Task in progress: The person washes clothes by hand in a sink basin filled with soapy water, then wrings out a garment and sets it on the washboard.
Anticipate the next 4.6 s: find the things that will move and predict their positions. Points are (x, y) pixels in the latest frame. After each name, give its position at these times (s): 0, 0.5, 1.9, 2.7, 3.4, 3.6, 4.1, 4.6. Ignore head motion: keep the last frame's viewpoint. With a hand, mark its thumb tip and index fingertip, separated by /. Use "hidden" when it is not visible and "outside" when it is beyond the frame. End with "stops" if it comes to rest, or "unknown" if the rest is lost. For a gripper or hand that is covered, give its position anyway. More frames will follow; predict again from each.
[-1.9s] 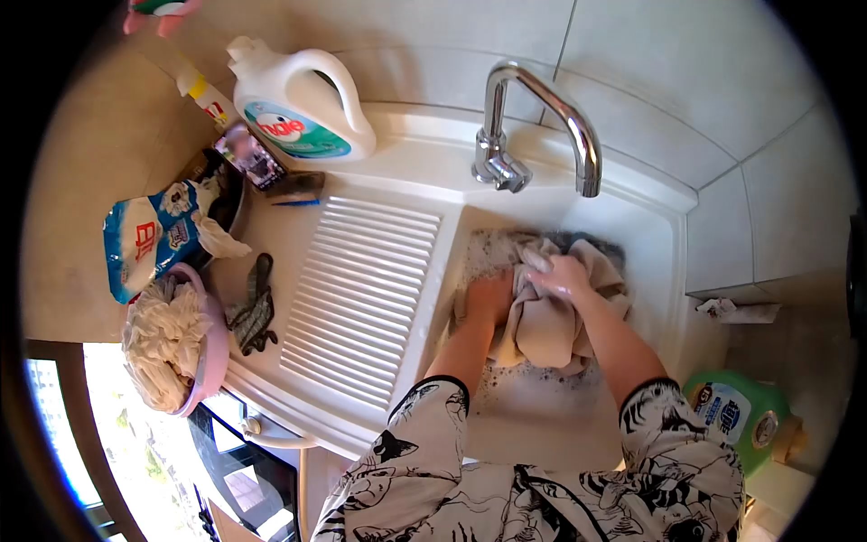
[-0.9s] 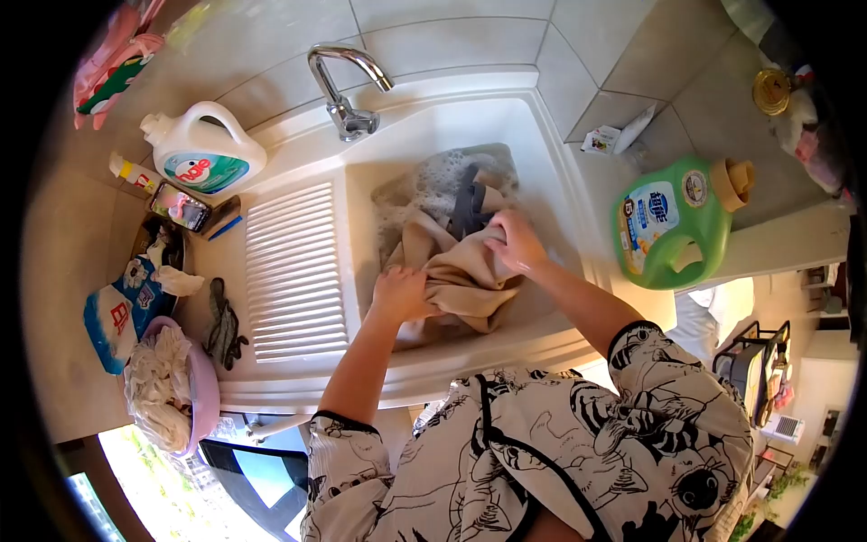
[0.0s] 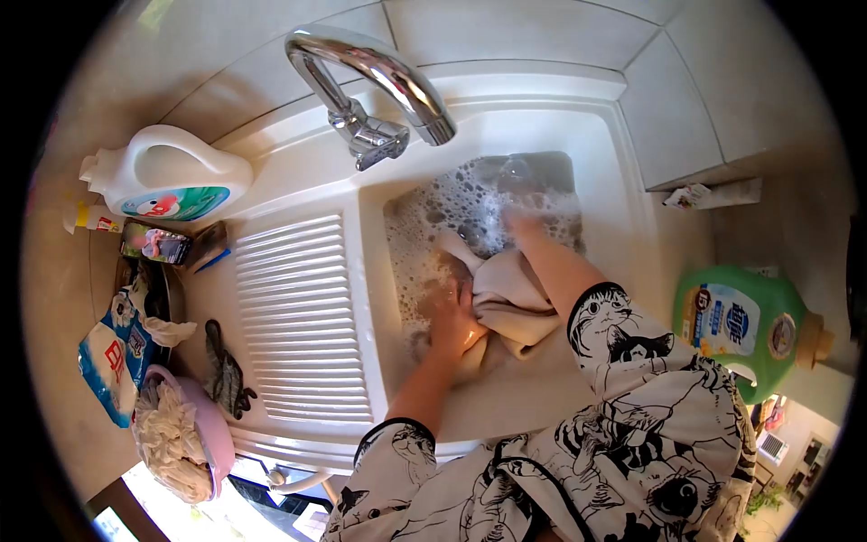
bundle of wet beige and gray clothes: (499, 287) (515, 289) (517, 285) (508, 286) (522, 313) (523, 303) (500, 328) (320, 375)
left hand: (488, 319)/(466, 277) (490, 318)/(470, 279) (485, 301)/(468, 273) (488, 323)/(468, 270) (499, 371)/(481, 308) (495, 342)/(472, 302) (497, 346)/(493, 303) (308, 404)/(298, 365)
right hand: (507, 215)/(504, 201) (513, 296)/(514, 276) (501, 307)/(510, 297) (453, 250)/(460, 216) (548, 296)/(559, 283) (546, 286)/(558, 272) (561, 286)/(538, 277) (421, 282)/(351, 276)

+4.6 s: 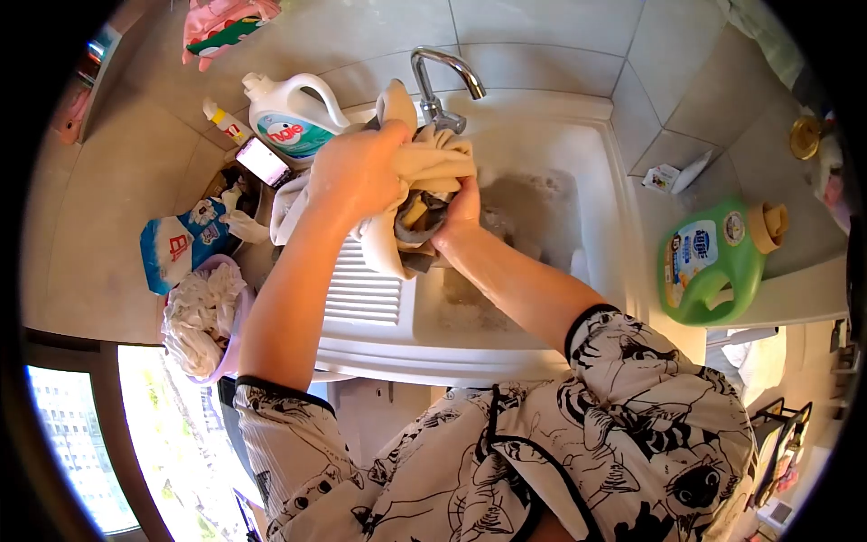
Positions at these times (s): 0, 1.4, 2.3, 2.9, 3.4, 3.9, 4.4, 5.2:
bundle of wet beige and gray clothes: (393, 187) (395, 195) (356, 220) (348, 228) (347, 222) (369, 211) stops
left hand: (390, 169)/(399, 141) (399, 206)/(402, 203) (369, 239)/(371, 231) (362, 238)/(362, 225) (390, 212)/(363, 179) (402, 214)/(382, 184) stops
right hand: (459, 160)/(423, 156) (472, 224)/(462, 179) (398, 185)/(388, 158) (357, 185)/(354, 173) (356, 172)/(359, 164) (423, 166)/(422, 168) (434, 173)/(431, 185) (496, 205)/(490, 213)

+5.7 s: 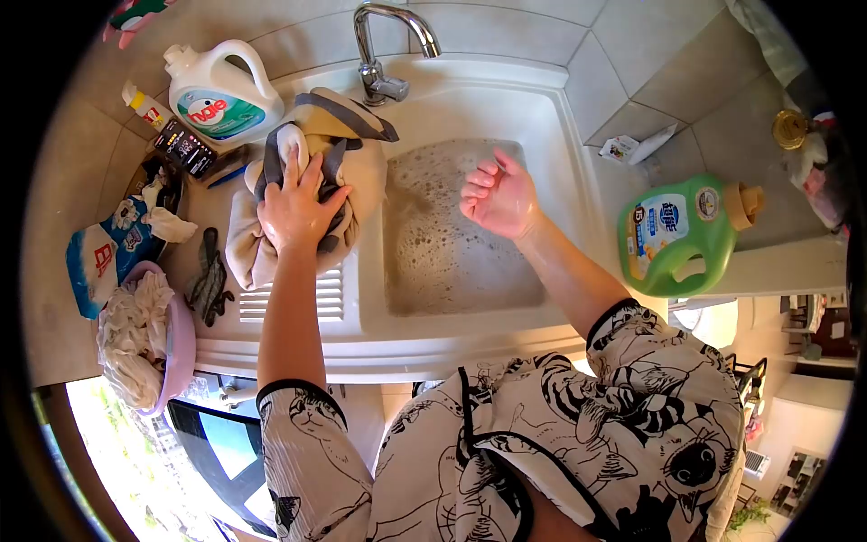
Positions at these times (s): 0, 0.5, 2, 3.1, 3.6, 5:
right hand: (497, 147)/(498, 171) (470, 238)/(471, 234) (476, 285)/(478, 278) (480, 286)/(482, 279) (369, 268)/(333, 237) (478, 267)/(474, 258)

